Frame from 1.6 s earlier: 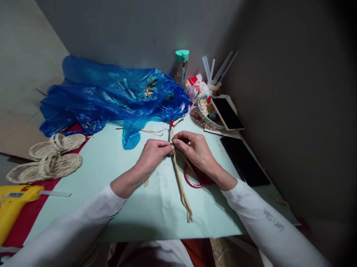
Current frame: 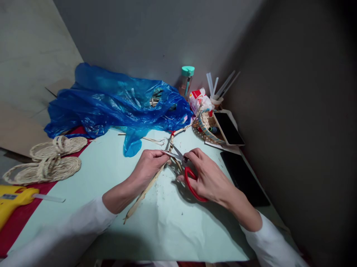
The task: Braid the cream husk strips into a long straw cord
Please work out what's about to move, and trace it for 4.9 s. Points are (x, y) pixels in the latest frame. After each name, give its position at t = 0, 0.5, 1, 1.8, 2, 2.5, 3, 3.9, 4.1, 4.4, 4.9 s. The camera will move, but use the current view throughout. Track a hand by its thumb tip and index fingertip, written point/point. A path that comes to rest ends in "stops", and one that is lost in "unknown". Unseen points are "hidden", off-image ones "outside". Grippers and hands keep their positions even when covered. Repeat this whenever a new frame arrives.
red-handled scissors: (187, 168) (187, 169) (195, 156) (201, 158) stops
left hand: (171, 158)/(173, 162) (174, 161)/(173, 168) (175, 160)/(173, 168) (171, 162)/(168, 170) (171, 161)/(169, 169) (172, 161)/(170, 168) (176, 162)/(174, 165) (176, 160)/(175, 165) (177, 161)/(177, 164) (176, 163)/(174, 159) (171, 165)/(170, 166)
right hand: (182, 176)/(184, 162) (192, 170)/(185, 169) (202, 159)/(196, 150) (174, 140)/(170, 142) (170, 137)/(168, 139) (178, 145)/(172, 144) (180, 165)/(180, 166) (174, 168)/(173, 168) (179, 155)/(177, 164) (171, 158)/(173, 168) (174, 161)/(176, 172)

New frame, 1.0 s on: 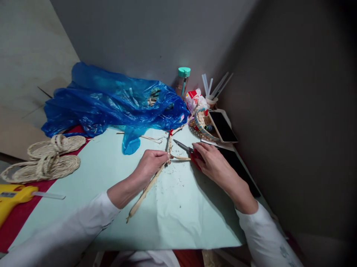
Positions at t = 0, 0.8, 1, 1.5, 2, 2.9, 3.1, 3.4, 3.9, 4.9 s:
left hand: (173, 156)/(171, 164) (170, 158)/(167, 166) (169, 158)/(167, 166) (170, 158)/(169, 164) (174, 158)/(173, 161) (174, 156)/(173, 161) (175, 157)/(176, 160) (174, 158)/(172, 155) (170, 161)/(169, 162) (174, 177)/(179, 176)
right hand: (198, 155)/(193, 147) (172, 138)/(168, 139) (168, 135)/(166, 138) (176, 142)/(170, 141) (178, 161)/(178, 162) (173, 164)/(172, 164) (177, 151)/(175, 160) (169, 154)/(172, 163) (172, 157)/(174, 168) (175, 157)/(170, 157)

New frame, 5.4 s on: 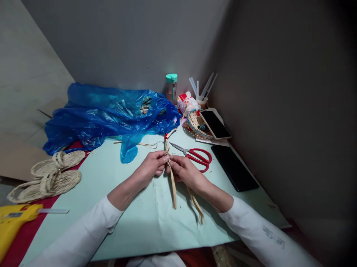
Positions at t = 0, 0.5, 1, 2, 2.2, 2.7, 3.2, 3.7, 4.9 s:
braided cream husk cord: (168, 156) (165, 159) (165, 160) (165, 160) (164, 159) (163, 160) stops
red-handled scissors: (192, 154) (192, 154) (192, 154) (188, 154) (187, 153) (184, 168) (184, 167) (180, 167) (190, 149)
left hand: (173, 157)/(171, 161) (169, 159)/(169, 165) (170, 159)/(166, 165) (168, 159)/(167, 164) (168, 159)/(167, 163) (165, 163)/(168, 158) (166, 162)/(165, 159) (167, 161)/(167, 160) (168, 163)/(164, 166)
right hand: (168, 161)/(167, 168) (173, 162)/(171, 163) (171, 164)/(172, 166) (194, 158)/(195, 156) (191, 157)/(193, 153) (180, 176)/(181, 163) (182, 170)/(183, 161) (177, 172)/(180, 165) (193, 154)/(194, 148)

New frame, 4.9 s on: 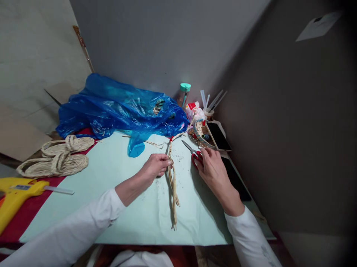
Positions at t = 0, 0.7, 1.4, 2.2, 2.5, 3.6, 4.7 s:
left hand: (174, 163)/(170, 165) (174, 163)/(171, 167) (174, 162)/(174, 165) (173, 168)/(174, 173) (177, 173)/(177, 178) (176, 163)/(174, 171) (173, 164)/(171, 164)
right hand: (197, 159)/(198, 154) (179, 162)/(179, 171) (177, 159)/(174, 161) (173, 162)/(174, 172) (173, 162)/(171, 168) (179, 172)/(177, 172) (173, 161)/(175, 174)

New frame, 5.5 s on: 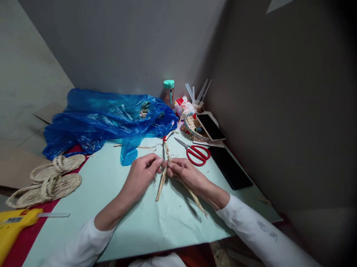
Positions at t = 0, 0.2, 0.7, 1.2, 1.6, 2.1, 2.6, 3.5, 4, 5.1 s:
braided cream husk cord: (168, 161) (168, 161) (168, 163) (166, 161) (165, 161) (164, 161) (165, 168) (163, 164) (166, 163) (166, 160)
thin loose husk strip: (138, 147) (138, 147) (138, 147) (138, 147) (138, 147) (138, 147) (138, 147) (180, 148) (187, 173) (178, 179)
left hand: (167, 163)/(165, 170) (168, 160)/(165, 157) (172, 164)/(167, 168) (170, 165)/(166, 169) (168, 166)/(165, 171) (166, 169)/(164, 173) (168, 168)/(165, 173) (168, 170)/(164, 175) (169, 171)/(165, 174) (169, 165)/(168, 169)
right hand: (167, 165)/(170, 174) (167, 166)/(172, 174) (170, 169)/(172, 174) (176, 173)/(172, 174) (173, 163)/(177, 170) (168, 139)/(169, 141) (150, 150)/(151, 146) (203, 154)/(195, 156) (214, 168)/(210, 173) (177, 167)/(176, 149)

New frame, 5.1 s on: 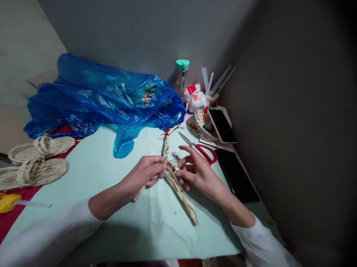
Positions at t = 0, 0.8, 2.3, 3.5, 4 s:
braided cream husk cord: (166, 159) (165, 162) (166, 160) (170, 159) (171, 154)
left hand: (169, 166)/(167, 170) (170, 166)/(164, 172) (171, 168)/(165, 176) (174, 169)/(165, 175) (172, 173)/(165, 177)
right hand: (177, 170)/(179, 148) (176, 174)/(177, 172) outside unknown

